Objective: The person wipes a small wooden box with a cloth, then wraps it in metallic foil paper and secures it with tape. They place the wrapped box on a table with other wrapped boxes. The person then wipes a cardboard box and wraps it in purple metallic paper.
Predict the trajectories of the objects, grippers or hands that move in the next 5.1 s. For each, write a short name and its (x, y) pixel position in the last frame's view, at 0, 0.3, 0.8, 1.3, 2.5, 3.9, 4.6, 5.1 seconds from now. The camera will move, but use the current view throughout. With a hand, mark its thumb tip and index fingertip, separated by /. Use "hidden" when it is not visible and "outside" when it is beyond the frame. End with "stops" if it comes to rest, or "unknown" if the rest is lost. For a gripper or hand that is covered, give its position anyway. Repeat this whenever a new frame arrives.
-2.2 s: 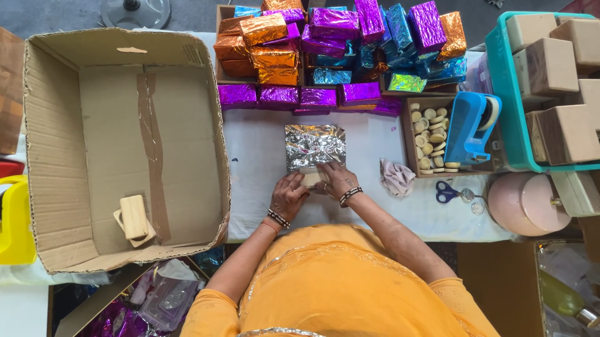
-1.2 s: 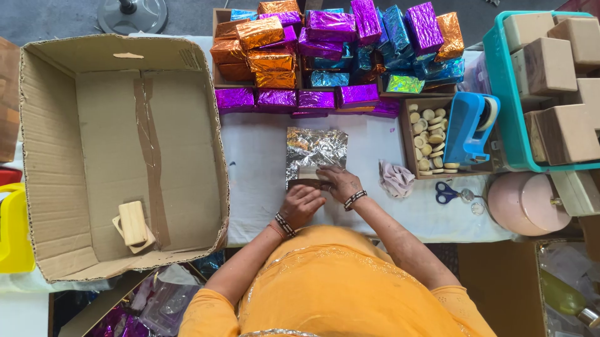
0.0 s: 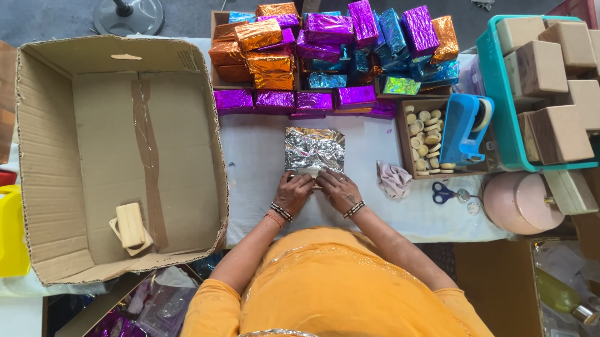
copper and silver foil wrapping sheet: (315, 154) (315, 152) (314, 151) (315, 151) (315, 167) (317, 174) (316, 171) (314, 166)
left hand: (311, 190)/(315, 180) (311, 182)/(315, 175) (306, 184)/(314, 165) (309, 177)/(309, 161) (307, 173)/(304, 164) (311, 185)/(306, 167) (312, 167)/(311, 163) (306, 173)/(312, 157)
right hand: (326, 192)/(318, 178) (327, 185)/(319, 171) (327, 171)/(321, 162) (325, 178)/(325, 162) (328, 167)/(327, 162) (331, 184)/(328, 166) (327, 174)/(323, 162) (330, 175)/(321, 158)

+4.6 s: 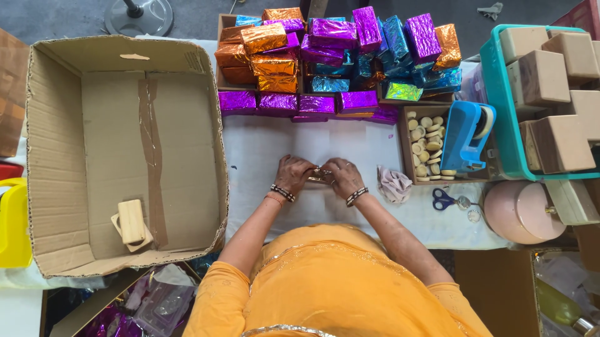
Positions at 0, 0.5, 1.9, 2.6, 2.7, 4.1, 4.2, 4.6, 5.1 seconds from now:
copper and silver foil wrapping sheet: (318, 175) (315, 170) (317, 165) (321, 175) (320, 174) (319, 162) (319, 163) (320, 160) (318, 157)
left hand: (313, 171)/(313, 167) (308, 176)/(314, 160) (305, 174)/(312, 153) (308, 177)/(310, 157) (310, 174)/(313, 163) (305, 164)/(311, 156) (304, 164)/(310, 156) (309, 154)/(310, 157) (307, 154)/(307, 153)
right hand: (328, 179)/(324, 167) (331, 179)/(323, 162) (326, 177)/(326, 153) (332, 174)/(330, 158) (332, 174)/(328, 162) (329, 170)/(325, 163) (329, 170)/(325, 163) (331, 165)/(327, 158) (324, 168)/(324, 152)

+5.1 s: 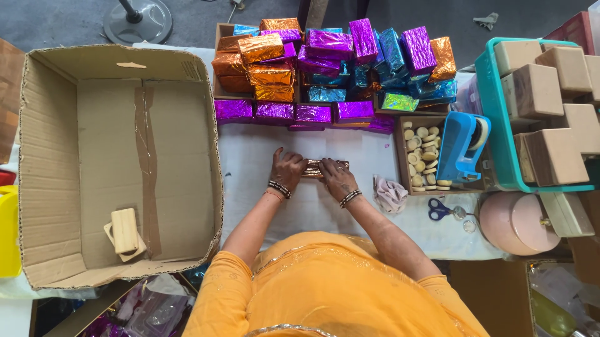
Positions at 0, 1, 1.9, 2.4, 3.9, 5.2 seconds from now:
piece of clear tape: hidden hidden hidden (470, 156) (461, 182) (317, 164)
left hand: (304, 165)/(304, 164) (308, 171)/(314, 168) (311, 171)/(315, 165) (313, 174)/(316, 167) (311, 175)/(315, 167) (304, 175)/(312, 165)
right hand: (321, 179)/(321, 162) (328, 181)/(324, 166) (478, 167)/(485, 163) (468, 159)/(468, 163) (461, 180)/(460, 184) (319, 165)/(322, 166)

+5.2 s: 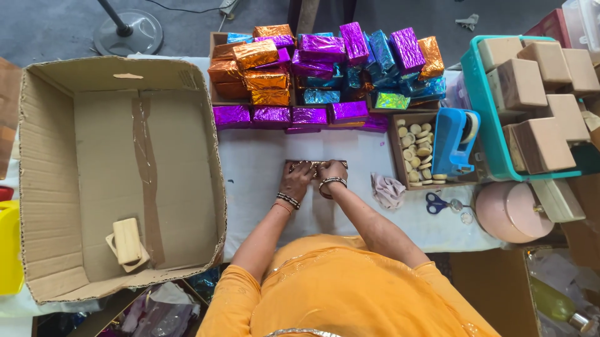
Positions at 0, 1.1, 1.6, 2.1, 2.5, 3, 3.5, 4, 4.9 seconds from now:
copper and silver foil wrapping sheet: (316, 168) (316, 168) (318, 168) (317, 169) (314, 170) (319, 176) (321, 178) (322, 179) (323, 174)
left hand: (306, 176)/(313, 166) (308, 173)/(313, 164) (307, 173)/(314, 163) (307, 179)/(314, 160) (304, 183)/(303, 160) (317, 196)/(304, 183) (309, 180)/(305, 168) (317, 181)/(318, 173) (323, 174)/(318, 152)
right hand: (320, 166)/(322, 167) (315, 170)/(328, 170) (324, 177)/(335, 180) (336, 190)/(338, 190) (336, 192)/(337, 193) (327, 178)/(326, 179) (327, 186)/(329, 169) (330, 189)/(336, 165) (332, 175)/(334, 155)

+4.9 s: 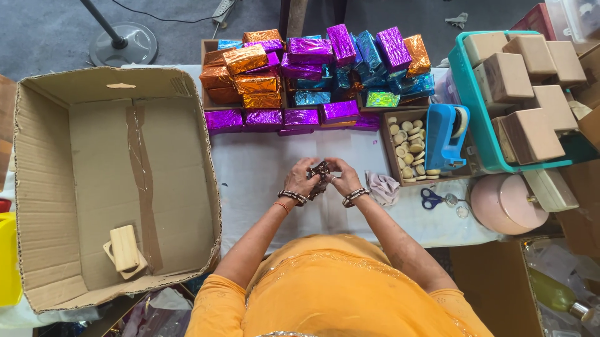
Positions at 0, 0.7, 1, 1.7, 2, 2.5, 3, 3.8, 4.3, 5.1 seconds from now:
piece of clear tape: hidden hidden hidden hidden hidden hidden (453, 154) (447, 171) (419, 172) (321, 173)
left hand: (318, 176)/(313, 155) (316, 177)/(317, 172) (316, 182)/(318, 175) (315, 178)/(321, 173) (315, 177)/(322, 171) (314, 182)/(321, 174) (313, 184)/(320, 176) (311, 184)/(319, 176) (314, 186)/(322, 177) (320, 185)/(320, 182)
right hand: (327, 177)/(329, 157) (323, 182)/(323, 173) (324, 181)/(323, 175) (336, 189)/(333, 174) (398, 174)/(396, 170) (464, 155)/(467, 156) (455, 153)/(454, 154) (448, 170)/(449, 173) (420, 173)/(420, 175) (324, 175)/(329, 178)

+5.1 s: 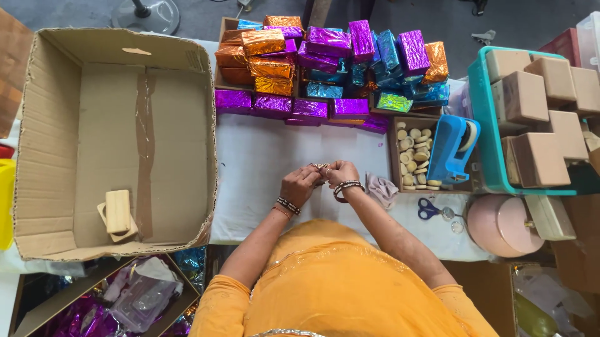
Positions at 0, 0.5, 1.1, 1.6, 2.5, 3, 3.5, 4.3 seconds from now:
copper and silver foil wrapping sheet: (320, 173) (321, 174) (322, 172) (312, 162) (326, 178) (324, 181) (327, 178) (329, 178)
left hand: (317, 178)/(318, 175) (316, 175)/(320, 166) (317, 176)/(320, 167) (295, 158)/(291, 152) (311, 174)/(309, 162) (313, 170)/(313, 158) (319, 180)/(319, 171) (326, 178)/(328, 175)
right hand: (324, 169)/(327, 173) (322, 171)/(329, 176) (322, 174)/(333, 176) (333, 186)/(330, 189) (330, 184)/(340, 168) (328, 188)/(336, 173) (333, 186)/(338, 170) (335, 183)/(334, 175)

